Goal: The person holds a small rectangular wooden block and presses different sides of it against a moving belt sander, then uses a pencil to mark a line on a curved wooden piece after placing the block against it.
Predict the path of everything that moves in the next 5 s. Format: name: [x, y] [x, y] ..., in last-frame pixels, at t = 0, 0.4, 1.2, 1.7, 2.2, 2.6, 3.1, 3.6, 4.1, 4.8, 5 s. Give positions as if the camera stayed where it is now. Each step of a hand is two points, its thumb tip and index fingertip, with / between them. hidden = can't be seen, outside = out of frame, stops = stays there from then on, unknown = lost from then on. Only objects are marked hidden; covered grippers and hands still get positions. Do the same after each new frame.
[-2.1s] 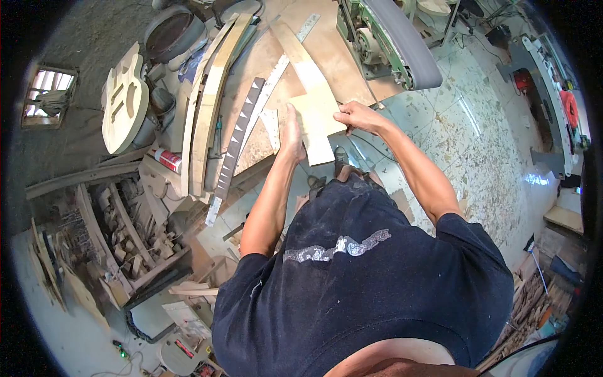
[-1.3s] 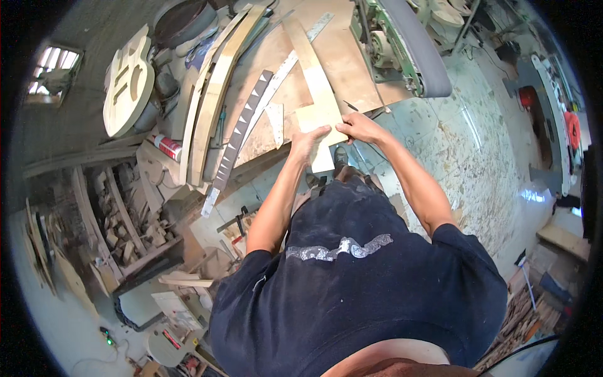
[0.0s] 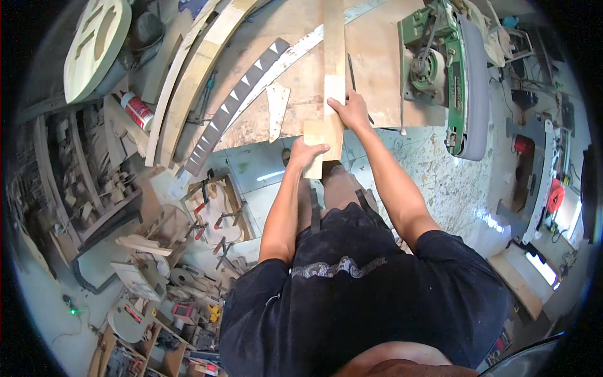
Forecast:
long wooden guitar neck blank: [334, 75] [336, 79] [339, 75] [343, 67] [339, 66] [340, 69] [336, 68] [337, 63] stops
white pointed headstock template: [277, 107] [277, 107] [277, 107] [277, 107] [277, 107] [277, 107] [277, 107] [277, 107] [273, 106] [311, 113] [326, 117]
left hand: [328, 148]/[321, 138] [321, 140]/[317, 135] [310, 129]/[297, 131] [308, 133]/[297, 122] [299, 130]/[285, 118] [305, 124]/[295, 113] [305, 125]/[295, 113] [305, 124]/[298, 113] [272, 128]/[258, 128] [295, 134]/[284, 124] [305, 135]/[298, 122]
right hand: [329, 100]/[343, 96] [335, 107]/[345, 108] [331, 137]/[335, 135] [332, 129]/[335, 130] [373, 197]/[374, 196] [375, 244]/[378, 245] [400, 228]/[400, 231] [405, 203]/[403, 203] [369, 162]/[366, 160] [352, 160]/[349, 159] [350, 143]/[348, 141]

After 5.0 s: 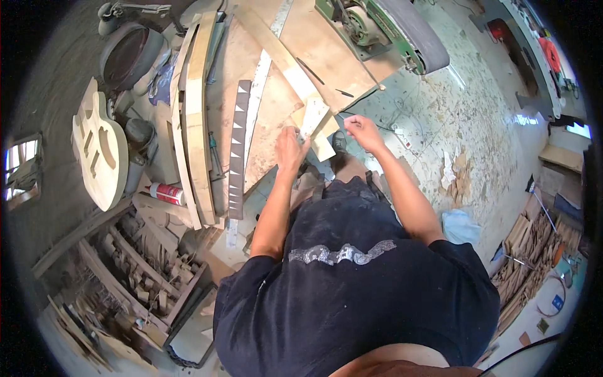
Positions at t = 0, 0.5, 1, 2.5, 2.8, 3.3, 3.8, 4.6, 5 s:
left hand: [308, 140]/[296, 134] [313, 143]/[300, 139] [317, 143]/[304, 141] [319, 143]/[307, 140] [320, 143]/[307, 140] [321, 142]/[308, 140] [302, 138]/[297, 136] [313, 151]/[298, 132] [312, 149]/[295, 132]
right hand: [345, 124]/[344, 124] [329, 106]/[330, 106] [321, 108]/[324, 109] stops

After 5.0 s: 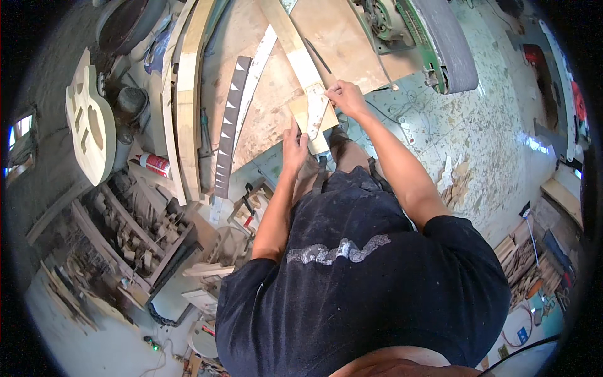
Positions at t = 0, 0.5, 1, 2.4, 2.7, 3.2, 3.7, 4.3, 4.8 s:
left hand: [307, 136]/[292, 116] [309, 135]/[293, 116] [309, 134]/[291, 115] [309, 133]/[291, 116] [310, 133]/[291, 116] [309, 133]/[290, 116] [317, 145]/[289, 115] [313, 139]/[290, 116] [313, 138]/[291, 116]

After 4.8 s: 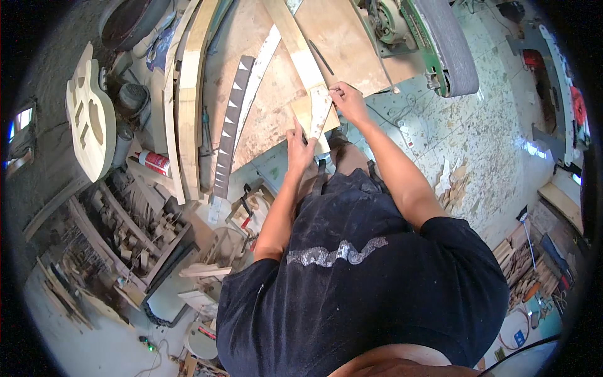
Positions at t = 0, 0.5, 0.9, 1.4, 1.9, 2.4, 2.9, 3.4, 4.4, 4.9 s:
left hand: [314, 139]/[292, 117] [314, 140]/[292, 117] [314, 139]/[292, 117] [314, 140]/[292, 117] [314, 140]/[292, 117] [315, 140]/[292, 117] [315, 139]/[291, 117] [315, 141]/[291, 117] [308, 128]/[297, 116] [314, 134]/[298, 121]

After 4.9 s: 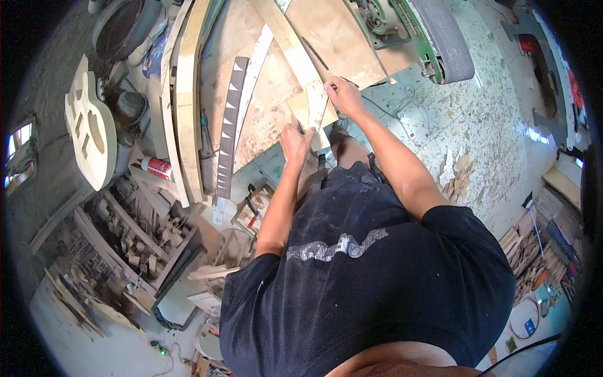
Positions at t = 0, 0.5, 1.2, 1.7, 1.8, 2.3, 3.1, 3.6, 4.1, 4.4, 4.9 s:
left hand: [313, 130]/[296, 118] [313, 129]/[296, 118] [314, 129]/[297, 118] [314, 130]/[296, 119] [314, 129]/[295, 119] [313, 130]/[296, 120] [307, 107]/[290, 116] [316, 108]/[290, 117] stops
right hand: [326, 86]/[331, 87] [327, 87]/[328, 87] [327, 84]/[329, 84] [318, 91]/[325, 85] [318, 90]/[326, 85] [317, 91]/[327, 86] [318, 91]/[325, 83] [317, 90]/[325, 82] [319, 92]/[326, 84] [322, 91]/[327, 83] [317, 56]/[321, 49]

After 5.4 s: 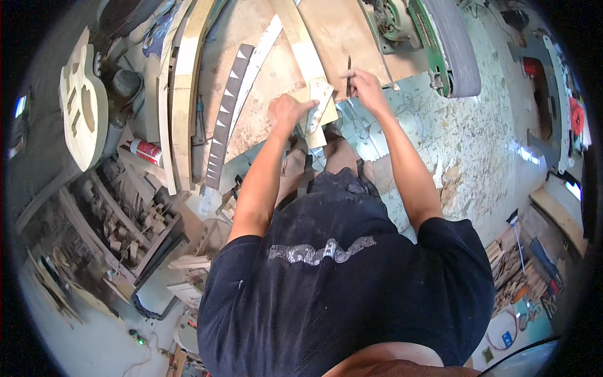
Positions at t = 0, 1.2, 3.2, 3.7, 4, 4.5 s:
long dark pencil: [349, 76] [338, 77] [337, 75] [338, 75] [337, 73] [348, 112]
right hand: [348, 81]/[344, 73] [327, 85]/[328, 78] [328, 86]/[327, 83] [327, 85]/[328, 82] [329, 86]/[329, 80] [345, 112]/[345, 102]

